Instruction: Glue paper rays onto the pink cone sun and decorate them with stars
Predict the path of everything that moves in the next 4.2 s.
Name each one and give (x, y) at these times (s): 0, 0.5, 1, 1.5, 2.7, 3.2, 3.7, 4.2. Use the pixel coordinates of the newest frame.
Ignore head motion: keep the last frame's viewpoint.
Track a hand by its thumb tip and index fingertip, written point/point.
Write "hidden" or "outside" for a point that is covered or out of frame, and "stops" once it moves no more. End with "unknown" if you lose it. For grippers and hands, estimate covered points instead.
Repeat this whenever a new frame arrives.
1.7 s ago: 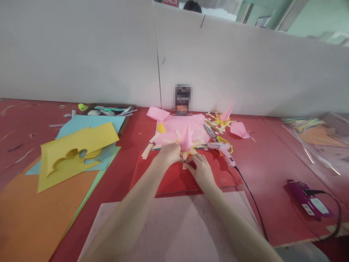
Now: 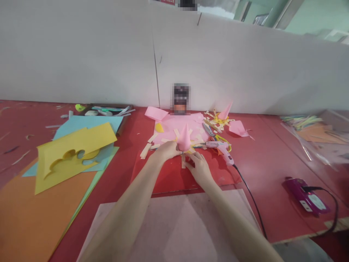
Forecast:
pink cone sun with paper rays: (185, 143) (185, 142) (185, 142) (185, 142) (177, 132) (178, 143) stops
left hand: (181, 153)/(178, 156) (181, 155)/(177, 156) (180, 153)/(177, 156) (181, 154)/(177, 155) (179, 136)/(177, 127) (171, 140)/(170, 135) (175, 158)/(177, 157) (173, 161)/(174, 160)
right hand: (187, 161)/(184, 155) (187, 161)/(183, 154) (187, 162)/(184, 155) (187, 161)/(184, 157) (225, 146)/(223, 146) (207, 151)/(204, 150) (185, 165)/(183, 164) (189, 161)/(187, 163)

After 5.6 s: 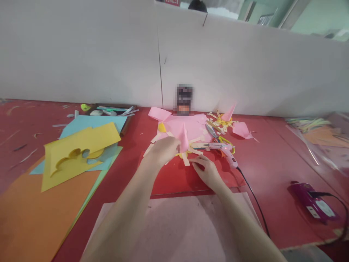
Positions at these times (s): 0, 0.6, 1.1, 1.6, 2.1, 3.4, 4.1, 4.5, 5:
pink cone sun with paper rays: (183, 143) (181, 142) (181, 142) (181, 142) (181, 142) (180, 141) (190, 127) (186, 126) (184, 128)
pink hot glue gun: (225, 149) (223, 148) (224, 147) (245, 146) (253, 151) (256, 149) stops
left hand: (176, 152)/(175, 156) (174, 124)/(177, 125) (167, 122)/(171, 122) (167, 123)/(171, 121) (171, 124)/(174, 122) (172, 127)/(178, 125) (174, 126)/(173, 132) (175, 126)/(173, 128) (174, 125)/(173, 129)
right hand: (194, 163)/(188, 161) (229, 153)/(226, 148) (227, 152)/(229, 147) (247, 150)/(248, 149) (253, 154)/(256, 149) (182, 127)/(182, 127) (207, 115)/(204, 112) (203, 115)/(198, 112) (206, 114)/(202, 110)

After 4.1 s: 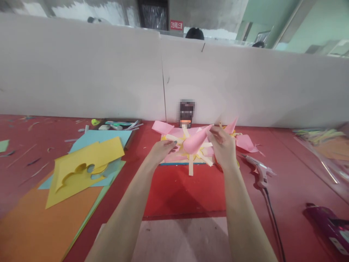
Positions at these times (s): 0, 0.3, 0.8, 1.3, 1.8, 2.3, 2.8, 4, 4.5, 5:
pink cone sun with paper rays: (193, 144) (188, 143) (186, 145) (190, 153) (192, 157) (191, 157) (190, 157) (209, 133) (207, 130) (210, 127)
left hand: (177, 142)/(177, 147) (177, 142)/(177, 143) (177, 141)/(176, 144) (182, 143)/(180, 144) (185, 145)/(184, 143) (182, 141)/(181, 144) (180, 138)/(179, 141) (138, 138)/(141, 145) (190, 193)/(191, 199) (190, 156)/(189, 148)
right hand: (209, 132)/(206, 129) (205, 134)/(199, 130) (207, 133)/(203, 129) (205, 141)/(203, 139) (201, 147)/(200, 148) (201, 148)/(199, 150) (200, 149)/(199, 153) (219, 133)/(217, 135) (219, 131)/(219, 132) (220, 131)/(219, 132)

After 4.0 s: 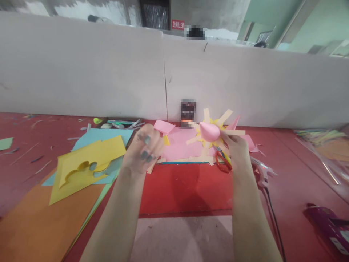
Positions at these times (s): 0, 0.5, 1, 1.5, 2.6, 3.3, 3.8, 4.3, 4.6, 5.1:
pink cone sun with paper rays: (210, 132) (209, 129) (212, 126) (204, 126) (196, 128) (222, 126) (194, 141) (193, 146) stops
left hand: (142, 135)/(145, 142) (191, 191)/(192, 197) (191, 154)/(190, 147) (197, 145)/(197, 144) (200, 146)/(197, 149) (187, 143)/(183, 149) (151, 121)/(155, 125) (145, 120)/(146, 126) (176, 132)/(176, 136) (179, 134)/(180, 133)
right hand: (220, 133)/(218, 134) (221, 131)/(220, 131) (222, 130)/(221, 131) (215, 130)/(215, 130) (208, 130)/(207, 134) (231, 131)/(231, 132) (203, 141)/(202, 143) unknown

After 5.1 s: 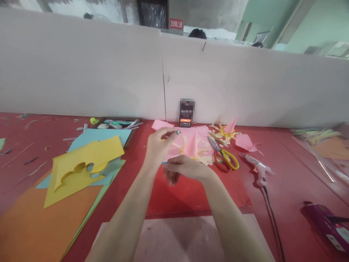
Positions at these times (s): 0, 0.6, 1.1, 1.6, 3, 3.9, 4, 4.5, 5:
left hand: (177, 133)/(178, 132) (157, 132)/(159, 138) (169, 139)/(173, 139) (171, 140)/(174, 141) (191, 143)/(188, 153) (158, 145)/(156, 133) (170, 148)/(170, 141) (177, 159)/(177, 157) (181, 155)/(181, 157)
right hand: (162, 165)/(166, 176) (197, 170)/(201, 172) (209, 147)/(205, 148) (215, 139)/(213, 138) (220, 157)/(216, 154) (213, 158)/(211, 156) (212, 159)/(208, 158) (203, 163)/(203, 160) unknown

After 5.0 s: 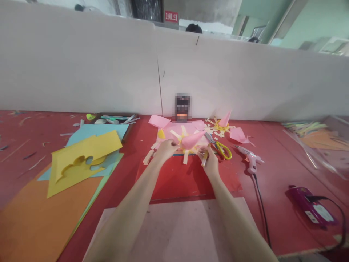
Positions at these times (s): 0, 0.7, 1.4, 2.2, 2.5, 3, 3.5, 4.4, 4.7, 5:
pink cone sun with paper rays: (189, 142) (186, 147) (183, 150) stops
yellow marker pen: (203, 159) (203, 158) (201, 158) (199, 160) (220, 160) (204, 156) (204, 156) (206, 159) (203, 158) (202, 159)
left hand: (177, 147)/(177, 149) (179, 158)/(177, 161) (195, 181)/(195, 167) (191, 185)/(187, 169) stops

